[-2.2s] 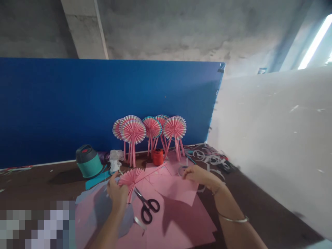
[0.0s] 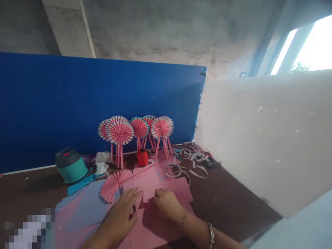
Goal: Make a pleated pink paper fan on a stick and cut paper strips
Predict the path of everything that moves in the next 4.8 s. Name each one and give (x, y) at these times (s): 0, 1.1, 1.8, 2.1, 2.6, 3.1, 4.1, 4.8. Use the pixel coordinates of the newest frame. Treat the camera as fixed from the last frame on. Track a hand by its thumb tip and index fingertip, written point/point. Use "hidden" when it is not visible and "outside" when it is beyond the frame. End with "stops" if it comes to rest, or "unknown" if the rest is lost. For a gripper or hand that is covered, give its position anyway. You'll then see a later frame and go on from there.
pink paper sheet folded into a strip: (167, 190) (159, 192) (160, 192) (160, 192) (160, 191) (160, 191) (156, 192) (155, 192)
black-handled scissors: (127, 203) (124, 184) (122, 191) stops
left hand: (132, 212)/(143, 194) (138, 202)/(140, 208) (136, 205)/(149, 195) (141, 209)/(160, 203) (143, 208)/(159, 202) (135, 216)/(148, 207) (139, 208)/(143, 209) (140, 199)/(143, 205)
right hand: (153, 203)/(153, 204) (177, 195)/(178, 201) (180, 196)/(178, 199) (180, 196)/(178, 198) (167, 208)/(170, 212) (177, 205)/(176, 208) (174, 201)/(174, 205) (173, 194)/(172, 197)

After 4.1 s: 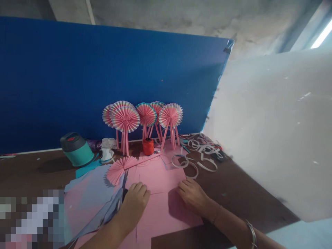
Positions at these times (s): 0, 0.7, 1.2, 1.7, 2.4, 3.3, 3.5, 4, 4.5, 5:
pink paper sheet folded into a strip: (162, 182) (161, 181) (161, 181) (162, 181) (161, 185) (162, 184) (162, 184) (162, 189) stops
left hand: (145, 196)/(149, 196) (145, 187)/(148, 193) (144, 188)/(147, 191) (146, 193)/(155, 191) (142, 196)/(149, 196) (145, 195)/(149, 197) (148, 193)/(154, 190) (152, 191)/(155, 197) (149, 189)/(153, 193) (148, 189)/(151, 193)
right hand: (180, 192)/(180, 196) (179, 184)/(179, 187) (179, 182)/(182, 185) (178, 189)/(175, 192) (178, 191)/(176, 192) (180, 188)/(178, 191) (180, 189)/(177, 191) (175, 190)/(173, 192) (176, 187)/(174, 190) (180, 185)/(177, 188)

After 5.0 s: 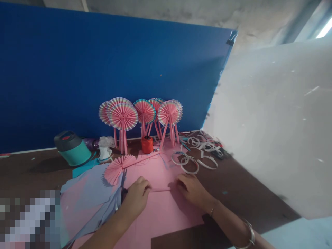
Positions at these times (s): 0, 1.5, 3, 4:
left hand: (147, 188)/(151, 192) (147, 190)/(151, 192) (145, 186)/(149, 190) (152, 197)/(160, 185)
right hand: (180, 184)/(177, 187) (177, 189)/(176, 190) (178, 186)/(176, 188) (174, 188)/(168, 185)

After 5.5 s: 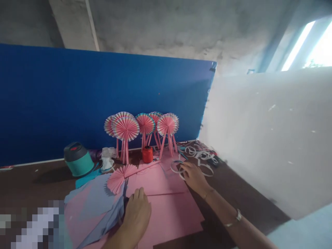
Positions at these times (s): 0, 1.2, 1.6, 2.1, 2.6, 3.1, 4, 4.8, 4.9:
pink paper sheet folded into a strip: (163, 194) (145, 190) stops
thin white tape roll: (178, 167) (151, 175) (156, 170) (159, 167) (160, 165) (154, 169) (155, 172) stops
left hand: (145, 202)/(145, 198) (138, 183)/(146, 175) (139, 181)/(143, 179) (137, 178)/(138, 180) (133, 180)/(133, 176) (142, 185)/(144, 170) (140, 181)/(142, 182) (139, 179)/(140, 181) (139, 180)/(140, 181)
right hand: (186, 174)/(179, 170) (152, 189)/(147, 188) (159, 182)/(155, 182) (159, 176)/(157, 176) (163, 170)/(159, 168) (156, 180)/(151, 178) (151, 180)/(153, 185) (154, 181)/(151, 183) (155, 181)/(151, 182)

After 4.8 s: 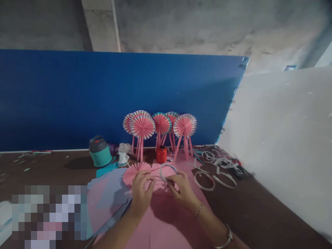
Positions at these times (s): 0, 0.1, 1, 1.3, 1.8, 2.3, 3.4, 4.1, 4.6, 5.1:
pleated pink paper fan with stick: (135, 172) (135, 172) (135, 172) (135, 172) (135, 172) (135, 172) (129, 153) (130, 136) (135, 147) (155, 160)
thin white tape roll: (168, 174) (168, 174) (171, 171) (169, 172) (187, 166) (199, 175) stops
left hand: (153, 179)/(154, 180) (153, 179)/(154, 180) (153, 179)/(154, 181) (152, 181)/(155, 182) (154, 179)/(156, 181) (154, 178)/(157, 170) (142, 157)/(145, 159) (137, 141)/(142, 143) (137, 148)/(135, 150) (159, 165)/(158, 166)
right hand: (169, 183)/(165, 184) (169, 183)/(165, 183) (172, 181)/(168, 182) (170, 178)/(167, 180) (184, 178)/(179, 169) (172, 177)/(170, 180) (176, 173)/(175, 167) (186, 169)/(188, 154) (195, 162)/(197, 153) (174, 173)/(176, 178)

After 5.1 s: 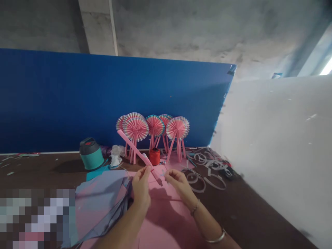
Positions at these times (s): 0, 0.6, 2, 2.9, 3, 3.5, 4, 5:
pleated pink paper fan with stick: (146, 162) (149, 166) (151, 169) (153, 171) (153, 171) (153, 169) (149, 167) (151, 172)
left hand: (150, 167)/(150, 168) (153, 172)/(152, 173) (155, 174)/(154, 175) (158, 174)/(157, 176) (157, 174)/(157, 177) (154, 171)/(153, 172) (149, 168)/(148, 170) (148, 172)/(148, 173)
right hand: (164, 175)/(166, 180) (158, 179)/(162, 187) (159, 178)/(162, 187) (162, 177)/(165, 186) (162, 177)/(166, 185) (164, 175)/(167, 177) (164, 176)/(167, 171) (164, 178)/(165, 180)

